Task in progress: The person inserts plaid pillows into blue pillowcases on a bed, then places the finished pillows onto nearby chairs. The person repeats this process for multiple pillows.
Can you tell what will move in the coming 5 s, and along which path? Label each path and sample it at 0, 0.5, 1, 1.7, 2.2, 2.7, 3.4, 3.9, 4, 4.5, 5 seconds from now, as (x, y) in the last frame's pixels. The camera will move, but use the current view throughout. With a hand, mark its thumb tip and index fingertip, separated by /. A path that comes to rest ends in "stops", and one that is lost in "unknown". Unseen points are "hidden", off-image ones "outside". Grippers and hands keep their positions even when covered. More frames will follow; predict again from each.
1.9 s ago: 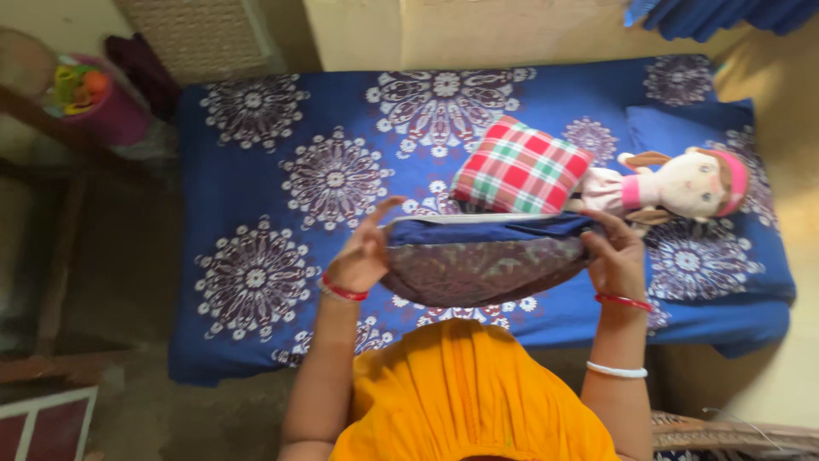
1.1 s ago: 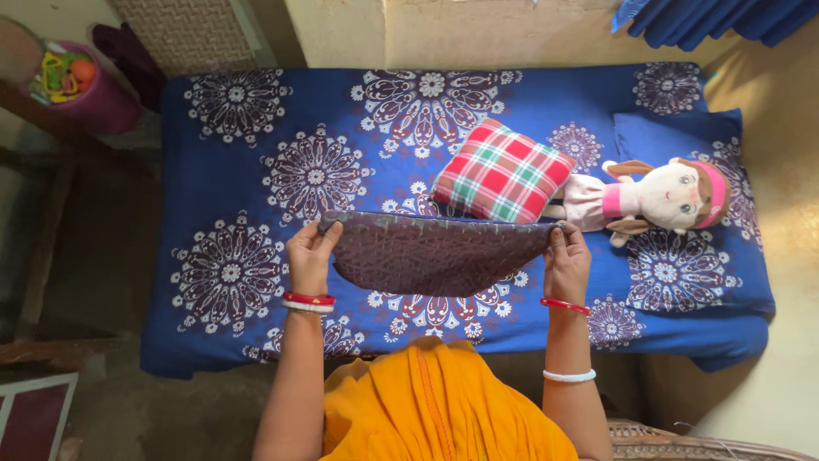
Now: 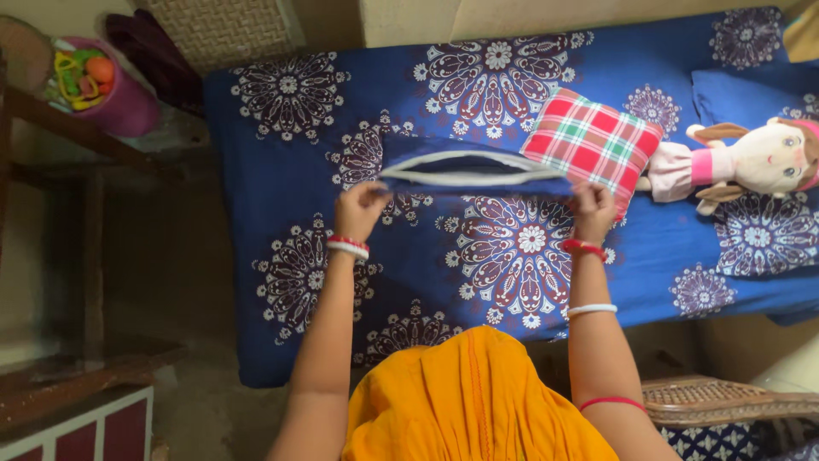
blue zippered pillowcase: (471, 169) (452, 206) (412, 223) (412, 223) (412, 223) (412, 223) (412, 223) (412, 223) (412, 223) (443, 203) (446, 208)
red plaid pillow: (592, 147) (592, 147) (592, 147) (607, 148) (609, 179) (508, 264) (427, 284) (482, 294) (487, 290) (500, 270) (459, 268)
left hand: (386, 197)/(384, 190) (396, 275)/(397, 261) (507, 234)/(512, 221) (535, 191)/(546, 217) (498, 191)/(495, 199) (432, 272)/(438, 246) (416, 308)/(402, 267) (470, 308)/(471, 288) (476, 304)/(477, 287) (431, 275)/(431, 266) (402, 255)/(403, 251)
right hand: (581, 185)/(582, 189) (520, 296)/(519, 287) (579, 239)/(581, 232) (602, 198)/(603, 213) (625, 232)/(615, 229) (577, 351)/(574, 306) (448, 332)/(470, 299) (441, 339)/(479, 325) (458, 335)/(484, 322) (501, 336)/(512, 316) (477, 363)/(469, 336)

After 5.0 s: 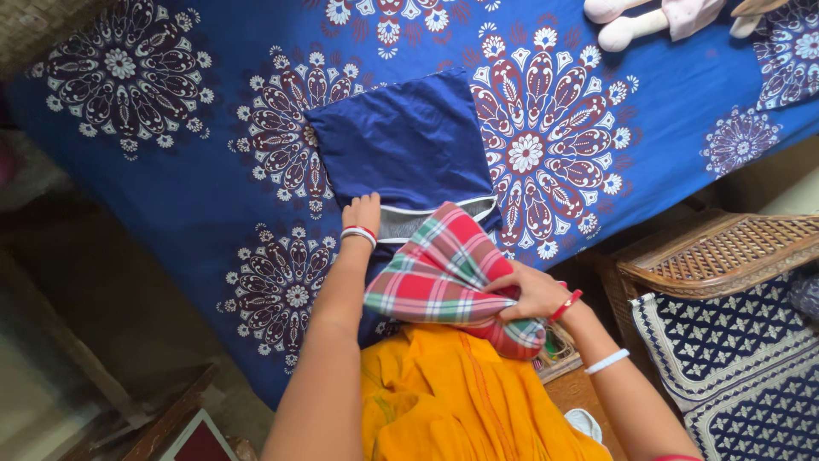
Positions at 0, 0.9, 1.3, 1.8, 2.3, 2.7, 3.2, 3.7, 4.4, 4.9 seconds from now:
blue zippered pillowcase: (403, 156) (411, 157) (436, 233) (421, 187) (526, 284) (530, 229) (475, 236) (463, 305) (447, 359) (469, 313)
red plaid pillow: (454, 278) (470, 225) (493, 225) (483, 250) (460, 247) (482, 267) (453, 242) (456, 203) (455, 203) hidden
left hand: (374, 206)/(373, 200) (384, 209)/(377, 202) (472, 237)/(455, 231) (519, 146)/(518, 144) (539, 265)/(561, 250) (424, 214)/(399, 178) (381, 218)/(386, 226) (389, 206)/(362, 188) (417, 212)/(391, 203) (407, 208)/(386, 206)
right hand: (503, 322)/(484, 290) (492, 264)/(500, 228) (464, 266)/(478, 228) (458, 281)/(468, 241) (473, 244)/(490, 231) (497, 234)/(511, 221) (495, 215)/(522, 211) (475, 224)/(478, 187) (449, 238)/(462, 215) (541, 196)/(534, 202)

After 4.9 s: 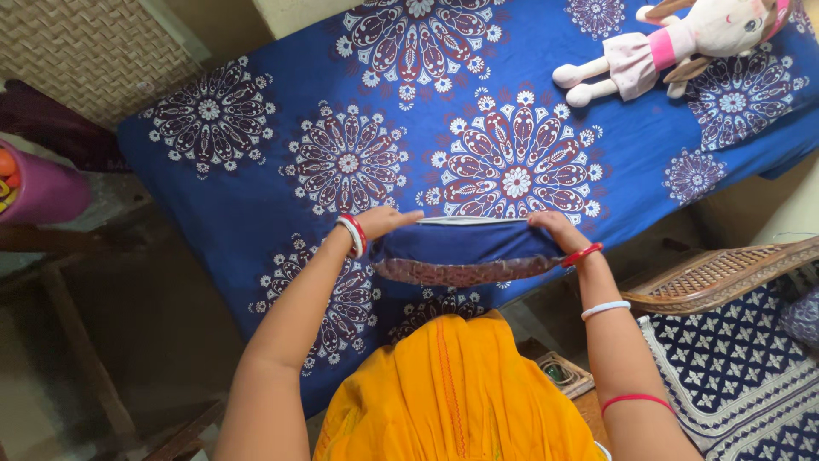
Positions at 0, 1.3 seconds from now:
blue zippered pillowcase: (466, 248) (440, 216)
left hand: (418, 220)/(400, 224) (395, 302)/(393, 272)
right hand: (530, 217)/(525, 225) (496, 288)/(495, 275)

